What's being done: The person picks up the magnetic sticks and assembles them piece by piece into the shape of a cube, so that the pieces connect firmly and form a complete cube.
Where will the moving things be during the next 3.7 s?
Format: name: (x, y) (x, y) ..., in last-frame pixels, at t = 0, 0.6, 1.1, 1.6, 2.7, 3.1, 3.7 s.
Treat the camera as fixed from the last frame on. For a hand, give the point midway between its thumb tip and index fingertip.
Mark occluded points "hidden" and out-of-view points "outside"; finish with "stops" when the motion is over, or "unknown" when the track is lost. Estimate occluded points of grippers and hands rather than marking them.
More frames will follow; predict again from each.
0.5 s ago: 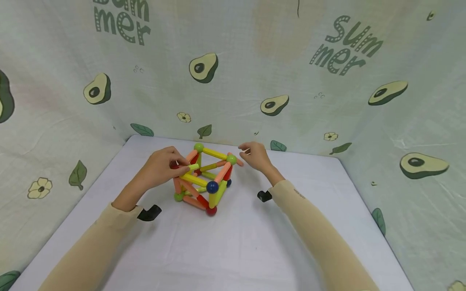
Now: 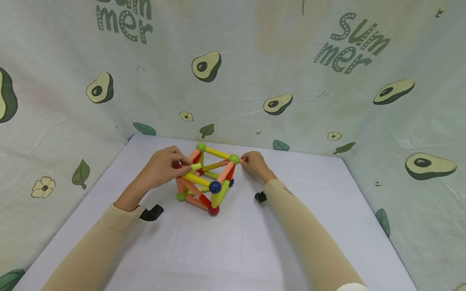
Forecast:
salmon-pink magnetic stick: (242, 161) (253, 153) (230, 151) (217, 160) (214, 162) stops
left hand: (189, 169) (189, 170) (190, 170) (190, 170) (207, 167) stops
right hand: (242, 161) (258, 156) (236, 154) (223, 161) (219, 163) (222, 162) (230, 163)

